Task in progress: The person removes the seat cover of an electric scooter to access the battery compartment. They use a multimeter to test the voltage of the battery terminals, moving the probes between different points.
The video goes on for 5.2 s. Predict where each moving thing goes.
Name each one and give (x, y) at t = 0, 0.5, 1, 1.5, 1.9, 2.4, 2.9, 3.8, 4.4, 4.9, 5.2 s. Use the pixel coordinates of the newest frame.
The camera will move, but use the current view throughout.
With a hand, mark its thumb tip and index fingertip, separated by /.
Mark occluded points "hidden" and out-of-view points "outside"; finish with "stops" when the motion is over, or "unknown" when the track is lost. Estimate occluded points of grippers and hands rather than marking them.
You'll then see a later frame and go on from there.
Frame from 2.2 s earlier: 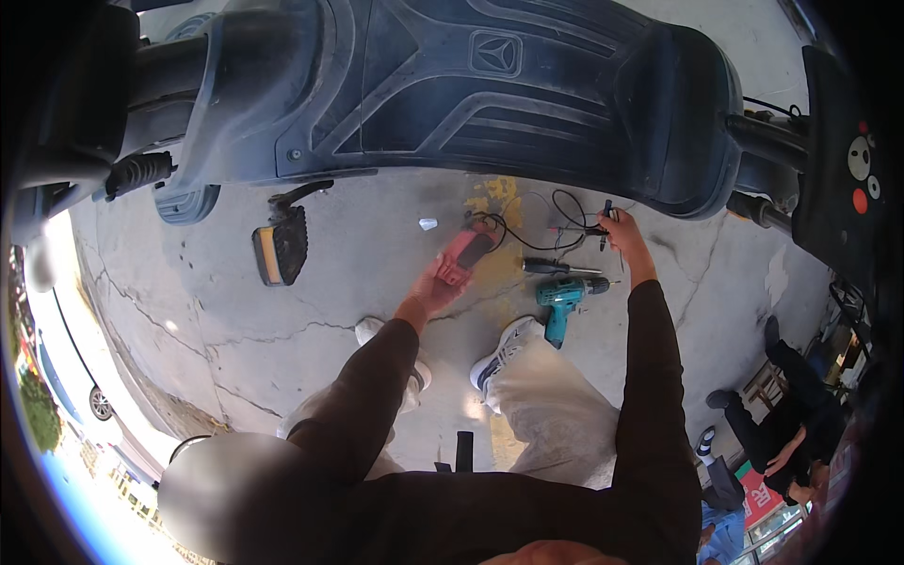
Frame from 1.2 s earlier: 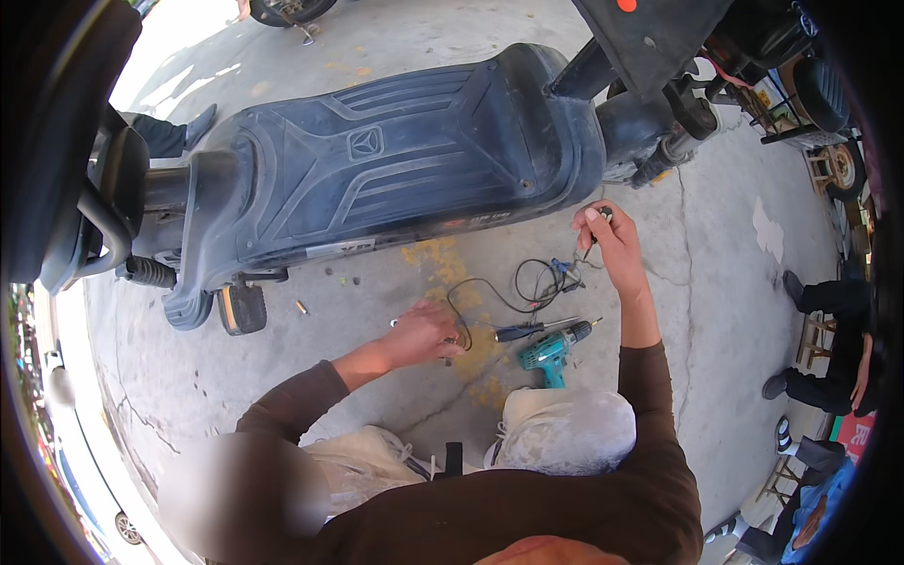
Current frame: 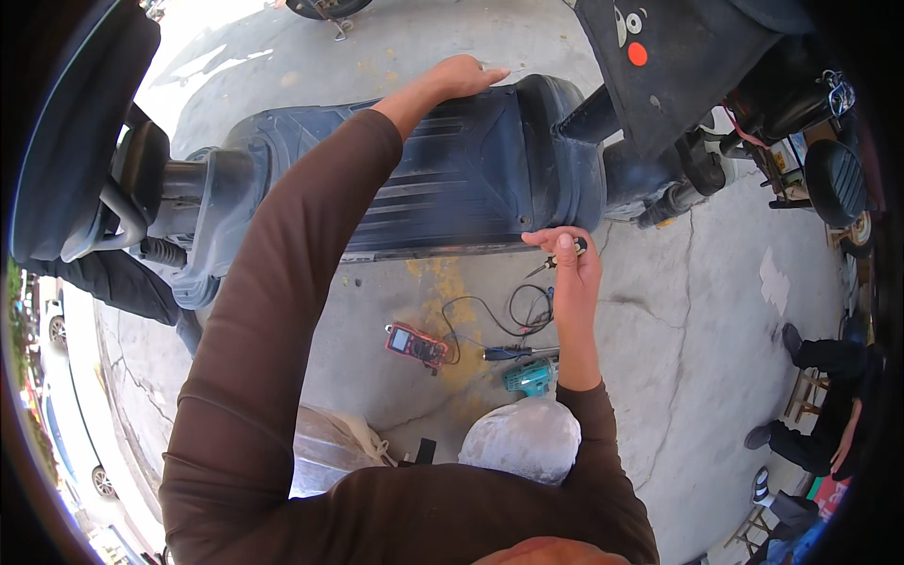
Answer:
yellow and black screwdriver: (561, 256) (568, 261) (574, 220) (577, 211) (573, 213) (566, 225) (576, 227) (515, 228) (501, 242) (549, 264) (545, 182)
dark ribbed battery cover panel: (438, 167) (444, 170) (448, 171) (451, 169) (445, 181) (435, 183) (436, 182) (441, 181) (459, 189) (436, 168) (409, 159)
left hand: (511, 73)/(476, 81) (518, 89)/(469, 92) (515, 80)/(479, 91) (509, 86)/(496, 69) (512, 179)/(527, 145) (519, 164)/(529, 138) (524, 159)/(527, 138) (524, 134)/(515, 128) (555, 130)/(543, 125) (549, 85)/(526, 83) (548, 47)/(507, 59)
right hand: (566, 233)/(547, 235) (595, 242)/(582, 245) (568, 220)/(571, 215) (576, 208)/(569, 205) (571, 212)/(568, 209) (566, 224)/(562, 223) (572, 235)/(574, 222) (518, 231)/(518, 225) (506, 276)/(489, 237) (552, 274)/(546, 255) (522, 164)/(521, 173)

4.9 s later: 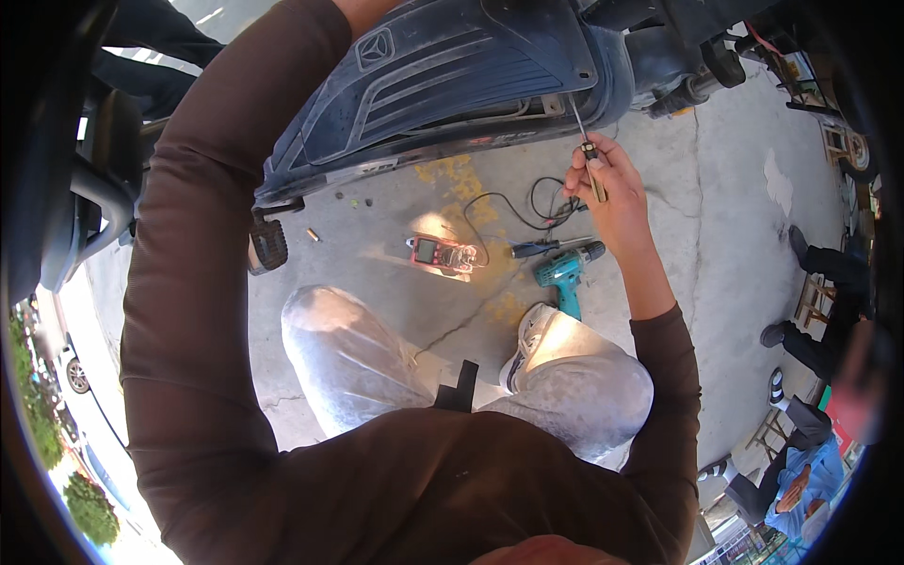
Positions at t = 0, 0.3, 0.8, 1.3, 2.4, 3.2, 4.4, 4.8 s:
yellow and black screwdriver: (588, 148) (596, 70) (653, 128) hidden hidden (506, 268) (614, 213) (612, 221)
dark ribbed battery cover panel: (452, 64) (427, 52) (469, 24) (610, 182) (658, 266) stops
left hand: outside outside (165, 90)/(218, 62) (417, 286)/(417, 291) (429, 273)/(426, 270) (401, 317)/(404, 294) (402, 293)/(398, 284) (415, 267)/(415, 219)
right hand: (593, 158)/(582, 140) (567, 46)/(563, 56) (645, 50)/(628, 57) (688, 263)/(671, 248) (635, 331)/(644, 326) (494, 271)/(490, 271) (612, 214)/(622, 211) (505, 242)/(504, 221)

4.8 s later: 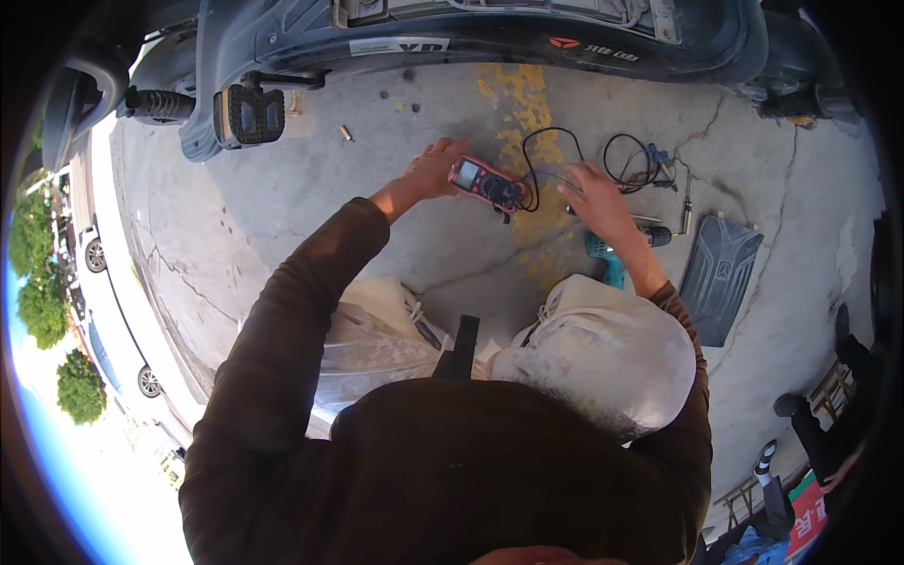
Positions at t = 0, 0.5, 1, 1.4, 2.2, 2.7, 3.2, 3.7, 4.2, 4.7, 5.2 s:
red digital multimeter: (486, 184) (490, 161) (473, 130) (470, 143) (502, 179) (490, 168) (478, 173) stops
red-tipped test probe with blue wire: (638, 178) (638, 178) (638, 178) (638, 178) (638, 178) (638, 178) (630, 181) (641, 164) (657, 34) hidden hidden
blue-taped test probe with black wire: (660, 161) (660, 161) (660, 161) (660, 161) (660, 161) (660, 161) (647, 168) (661, 168) (665, 106) outside outside
left hand: (452, 193)/(464, 140) (468, 156)/(465, 154) (450, 125)/(493, 124) (444, 129)/(492, 139) (468, 160)/(512, 173) (463, 155)/(483, 167) (450, 150)/(446, 157) (507, 144)/(509, 151) (644, 149)/(645, 111) outside/(483, 3) outside
right hand: (562, 191)/(567, 167) (494, 186)/(508, 142) (514, 211)/(517, 171) (498, 239)/(489, 211) (498, 190)/(517, 183) (655, 188)/(657, 163) (661, 189)/(663, 170) (660, 181)/(664, 165) (677, 107)/(638, 87) (742, 75)/(755, 31) unknown

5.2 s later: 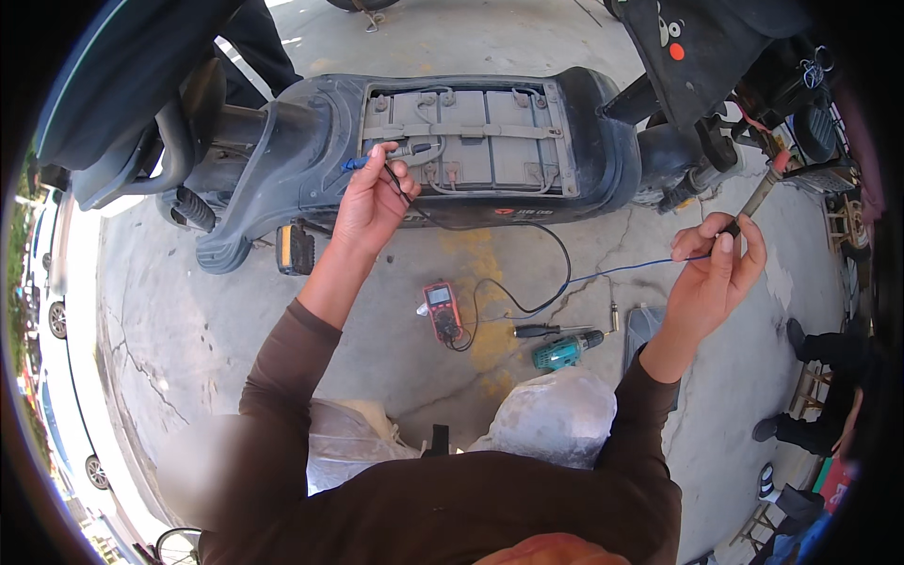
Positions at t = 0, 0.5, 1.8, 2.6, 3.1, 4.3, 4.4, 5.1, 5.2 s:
red-tipped test probe with blue wire: (756, 198) (727, 241) (578, 162) (553, 159) (563, 159) (574, 156) (570, 160) (557, 163) (557, 164)
blue-taped test probe with black wire: (381, 155) hidden (409, 154) (437, 141) (478, 88) hidden hidden (570, 107) (573, 107)
left hand: (375, 148)/(393, 144) (281, 93)/(292, 110) (406, 141)/(423, 150) (442, 128)/(459, 140) (487, 83)/(494, 91) (571, 88)/(565, 81) (571, 94)/(566, 85) (566, 104)/(563, 97) (568, 105)/(565, 98)
right hand: (725, 246)/(741, 211) (734, 258)/(770, 217) (585, 156)/(591, 161) (566, 151)/(577, 151) (564, 163)/(574, 162) (572, 151)/(579, 154) stops

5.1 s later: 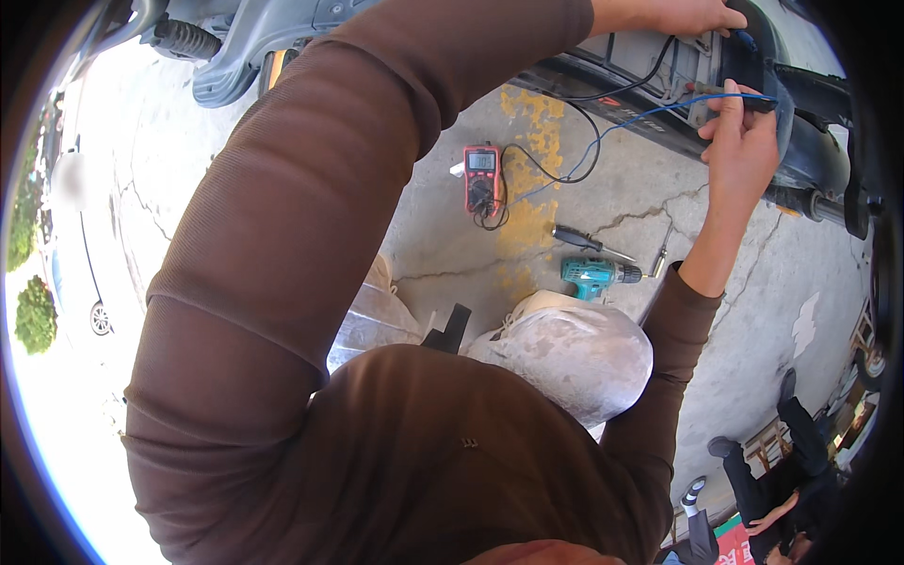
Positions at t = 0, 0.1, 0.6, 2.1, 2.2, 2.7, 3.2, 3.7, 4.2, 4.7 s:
red-tipped test probe with blue wire: (732, 96) (732, 97) (733, 98) (732, 94) (733, 95) (734, 94) (734, 92) (722, 92) (715, 87) (726, 91)
blue-taped test probe with black wire: (740, 37) (744, 39) (750, 42) (752, 42) (753, 43) (752, 42) (753, 41) (728, 35) outside outside
left hand: (724, 28)/(722, 19) (726, 30)/(725, 22) (724, 31)/(725, 26) (718, 27)/(727, 22) (718, 27)/(727, 22) (721, 27)/(726, 21) (716, 26)/(726, 20) (711, 34)/(720, 27) outside outside

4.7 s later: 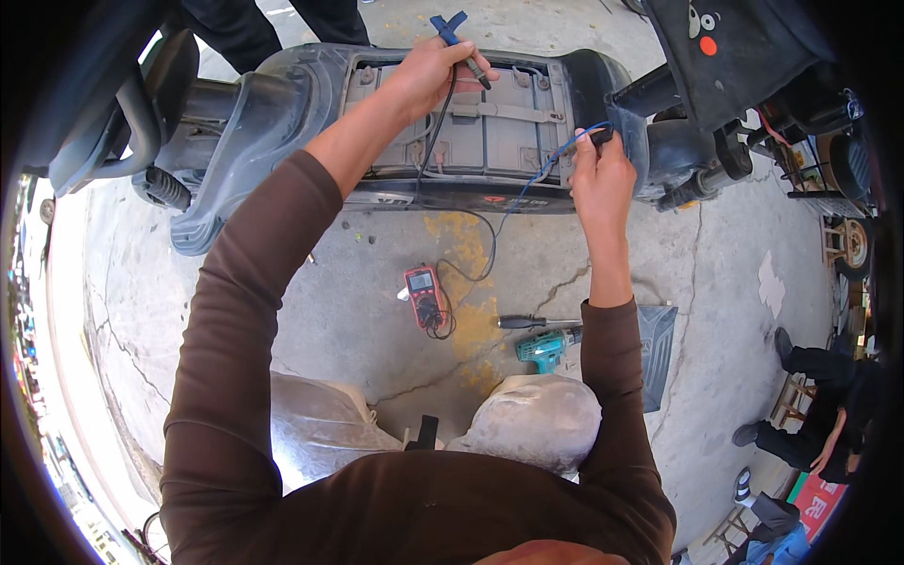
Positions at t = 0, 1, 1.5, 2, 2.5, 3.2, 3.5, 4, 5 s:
red-tipped test probe with blue wire: (583, 143) (610, 141) (582, 157) (594, 148) (594, 155) (597, 159) stops
blue-taped test probe with black wire: (463, 51) (551, 124) (407, 52) (414, 49) (534, 121) (542, 153) (549, 152) (551, 160) (526, 138)
left hand: (473, 44)/(482, 60) (551, 151)/(546, 150) (415, 38)/(434, 59) (443, 52)/(451, 45) (530, 134)/(541, 118) (529, 153)/(542, 131) (535, 150)/(543, 131) (538, 152)/(543, 135) (520, 150)/(528, 123)
right hand: (581, 132)/(586, 145) (616, 132)/(612, 143) (582, 144)/(579, 145) (592, 152)/(592, 142) (595, 156)/(595, 146) (597, 159)/(595, 149) (596, 157)/(594, 151) (598, 157)/(595, 151) (610, 156)/(603, 150)

